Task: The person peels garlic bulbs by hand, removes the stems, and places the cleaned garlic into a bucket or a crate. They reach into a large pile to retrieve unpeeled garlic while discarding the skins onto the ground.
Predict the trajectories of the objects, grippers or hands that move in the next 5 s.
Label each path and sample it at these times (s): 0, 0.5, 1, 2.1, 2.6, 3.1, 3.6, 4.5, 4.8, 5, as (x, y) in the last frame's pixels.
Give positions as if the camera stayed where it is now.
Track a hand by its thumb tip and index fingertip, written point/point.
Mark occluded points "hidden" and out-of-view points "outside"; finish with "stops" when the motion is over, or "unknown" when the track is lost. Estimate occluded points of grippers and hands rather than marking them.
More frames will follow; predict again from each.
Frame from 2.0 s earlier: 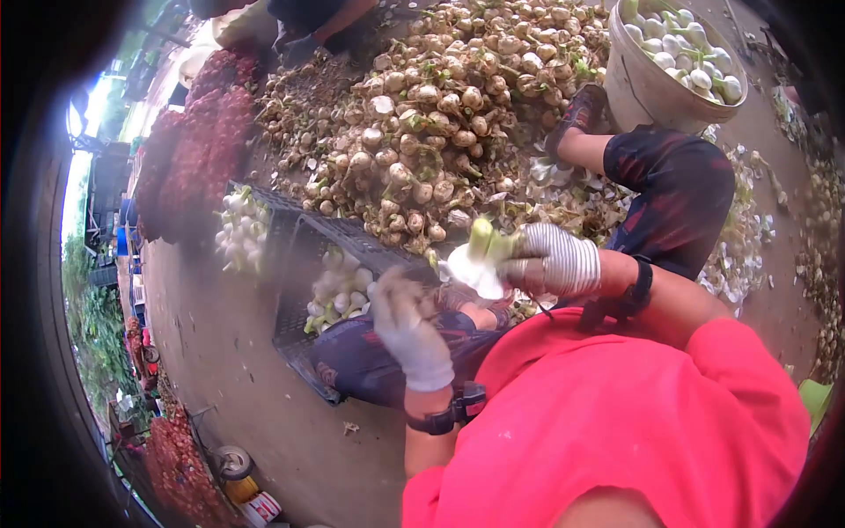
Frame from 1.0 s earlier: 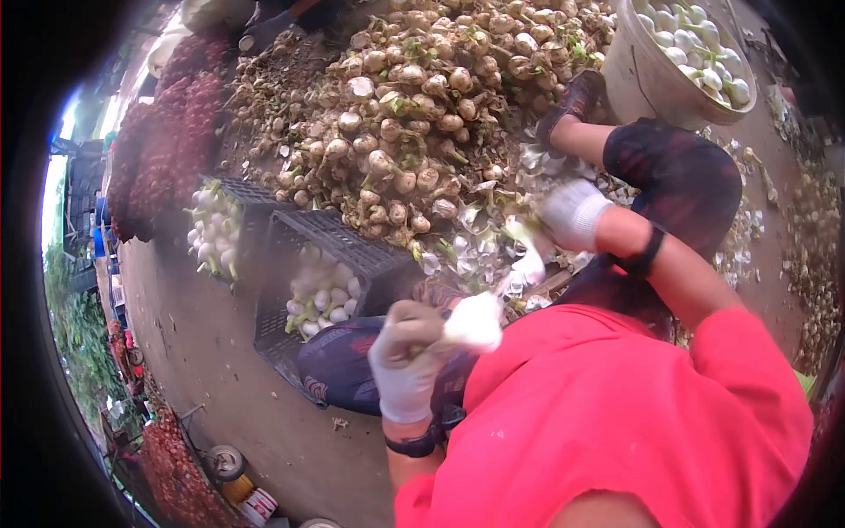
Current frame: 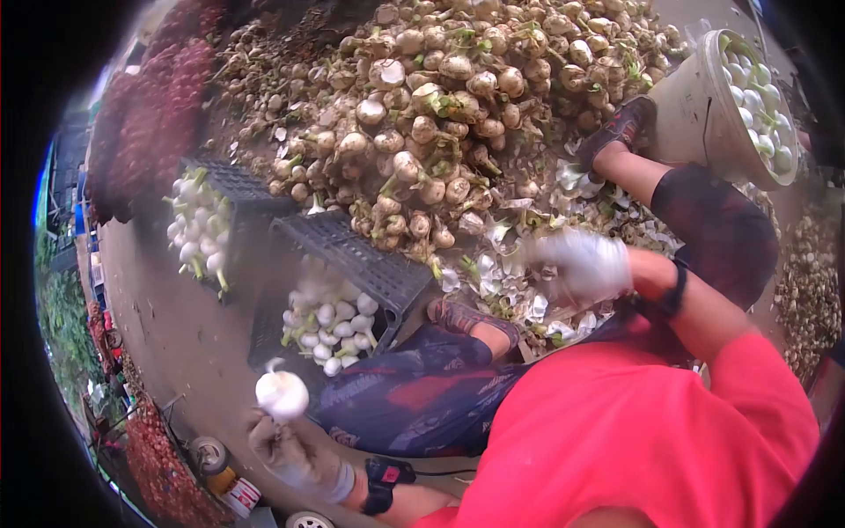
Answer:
garlic bulb: hidden (484, 177) (556, 339) (564, 357) (522, 315) (293, 437) hidden hidden hidden hidden
garlic bulb: hidden hidden hidden hidden hidden hidden hidden (553, 393) (557, 389) (548, 371)
left hand: (287, 432)/(260, 417) (430, 284)/(414, 263) (566, 353)/(528, 313) (523, 334)/(531, 332) (542, 335)/(541, 336) (309, 408)/(296, 411) (475, 267)/(477, 262) (565, 400)/(556, 363) (544, 380)/(536, 354) (528, 373)/(544, 342)
right hand: (538, 289)/(520, 275) (513, 185)/(501, 166) (609, 304)/(586, 314) (641, 333)/(623, 334) (553, 332)/(554, 316) (581, 355)/(574, 347) (460, 199)/(445, 187) (582, 378)/(565, 373) (595, 385)/(576, 392) (577, 397)/(567, 402)

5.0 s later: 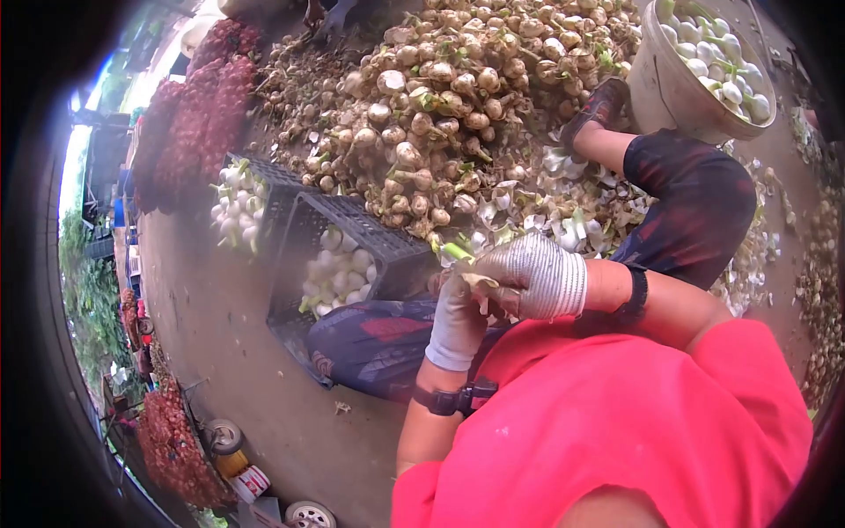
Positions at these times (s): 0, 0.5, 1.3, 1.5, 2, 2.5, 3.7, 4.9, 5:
garlic bulb: (473, 275) (482, 271) (446, 280) (465, 276) (462, 272) (453, 245) (501, 284) hidden hidden
left hand: (457, 278)/(485, 265) (503, 281)/(474, 235) (460, 289)/(430, 243) (483, 287)/(441, 237) (416, 246)/(487, 240) (469, 273)/(437, 224) (503, 289)/(493, 242) (462, 217)/(444, 193) (482, 231)/(462, 198)
right hand: (489, 288)/(483, 297) (527, 253)/(510, 224) (541, 214)/(511, 213) (520, 255)/(498, 246) (503, 267)/(483, 265) (497, 268)/(478, 272) (511, 210)/(514, 199) (471, 178)/(455, 164) (488, 173)/(470, 164)

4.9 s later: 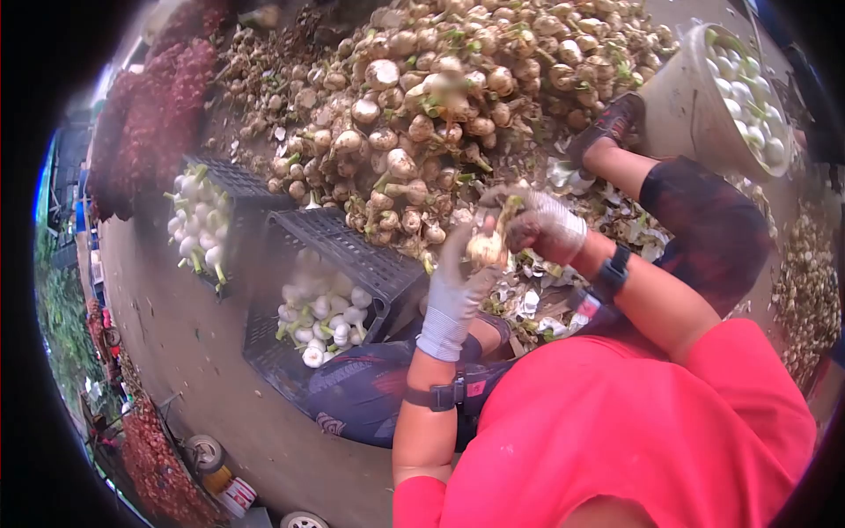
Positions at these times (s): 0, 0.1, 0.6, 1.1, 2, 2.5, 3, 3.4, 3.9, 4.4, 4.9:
garlic bulb: (486, 249) (507, 269) (554, 341) (543, 367) (306, 317) hidden hidden hidden hidden hidden hidden
garlic bulb: hidden hidden hidden hidden hidden (436, 213) (518, 289) (565, 337) (565, 366) (536, 332) (518, 316)
left hand: (494, 267)/(468, 232) (522, 287)/(496, 245) (567, 355)/(553, 324) (539, 341)/(530, 334) (295, 356)/(269, 344) (352, 271)/(353, 260) (536, 292)/(508, 260) (586, 346)/(567, 308) (555, 371)/(537, 319) (512, 356)/(507, 344) (534, 353)/(543, 338)
right hand: (509, 221)/(484, 199) (548, 232)/(518, 211) (577, 322)/(566, 328) (561, 367)/(552, 365) (545, 237)/(525, 206) (450, 215)/(436, 197) (586, 290)/(558, 240) (576, 314)/(560, 305) (610, 350)/(601, 359) (631, 291)/(629, 262) (549, 324)/(552, 309)

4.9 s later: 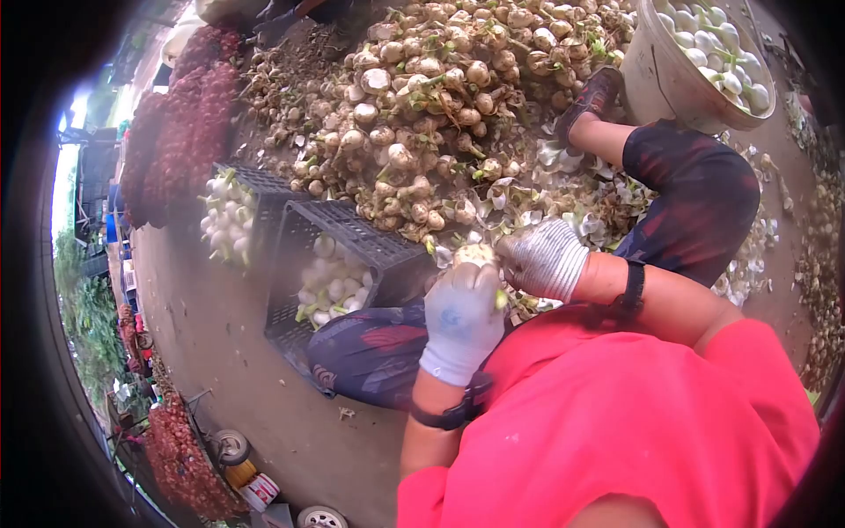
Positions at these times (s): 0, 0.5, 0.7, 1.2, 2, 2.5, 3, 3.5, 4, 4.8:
garlic bulb: (474, 260) (268, 328) (286, 312) (296, 295) hidden hidden hidden hidden hidden hidden
garlic bulb: (463, 211) (463, 211) (463, 211) (463, 211) (473, 235) (490, 273) (484, 302) (480, 277) (501, 296) (466, 245)
left hand: (490, 295)/(493, 276) (272, 374)/(255, 356) (285, 347)/(274, 324) (302, 328)/(288, 313) (471, 236)/(447, 211) (518, 293)/(492, 249) (480, 309)/(471, 292) (491, 276)/(486, 282) (425, 286)/(472, 264) (448, 273)/(443, 262)
right hand: (509, 271)/(514, 258) (613, 269)/(606, 266) (563, 224)/(534, 186) (537, 259)/(516, 248) (480, 229)/(468, 206) (519, 261)/(505, 263) (536, 292)/(530, 303) (539, 298)/(529, 297) (547, 287)/(539, 295) (598, 217)/(593, 193)

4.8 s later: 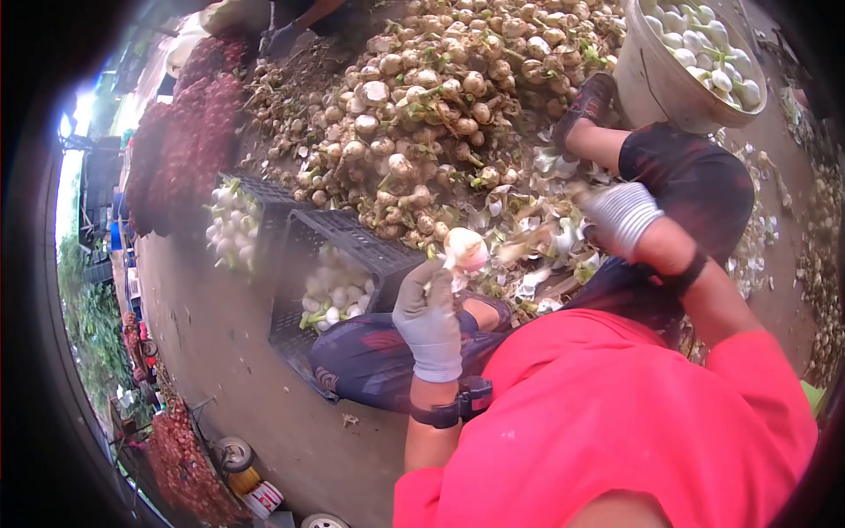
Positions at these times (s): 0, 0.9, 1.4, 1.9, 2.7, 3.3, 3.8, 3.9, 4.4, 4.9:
garlic bulb: (463, 249) (489, 249) (527, 320) (311, 286) hidden hidden hidden hidden hidden hidden
garlic bulb: hidden hidden hidden hidden (459, 228) (495, 300) (512, 286) (528, 305) (439, 261) (472, 249)
left hand: (444, 275)/(439, 265) (495, 271)/(490, 266) (496, 338)/(499, 335) (313, 332)/(304, 318) (485, 244)/(460, 210) (513, 314)/(493, 264) (498, 284)/(502, 273) (511, 305)/(516, 294) (399, 282)/(417, 258) (453, 256)/(454, 238)
right hand: (590, 219)/(584, 196) (510, 262)/(519, 251) (560, 240)/(554, 228) (560, 236)/(540, 223) (475, 199)/(458, 184) (530, 277)/(511, 280) (530, 281)/(527, 266) (535, 249)/(534, 231) (570, 240)/(552, 199) (494, 274)/(489, 220)

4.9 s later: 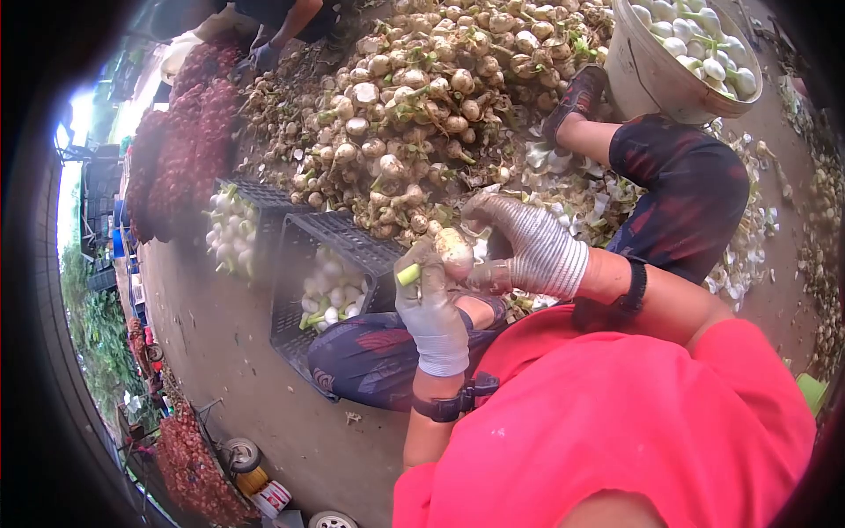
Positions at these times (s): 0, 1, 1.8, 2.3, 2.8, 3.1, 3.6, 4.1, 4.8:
garlic bulb: (452, 252) (452, 236) (460, 269) (505, 339) (478, 335) (491, 329) (495, 318) (441, 319) (441, 316)
garlic bulb: hidden hidden (451, 230) (496, 297) (481, 285) (485, 282) (491, 260) (448, 279) (485, 263)
left hand: (433, 259)/(435, 241) (430, 257)/(432, 247) (461, 242)/(453, 213) (503, 307)/(487, 280) (461, 300)/(482, 263) (458, 289)/(471, 249) (486, 288)/(481, 265) (426, 290)/(437, 276) (476, 289)/(484, 280)
right hand: (472, 277)/(468, 223) (489, 208)/(482, 195) (467, 222)/(447, 196) (512, 277)/(508, 292) (510, 287)/(499, 288) (515, 292)/(499, 282) (510, 304)/(509, 310) (621, 238)/(586, 227) (501, 252)/(508, 238)

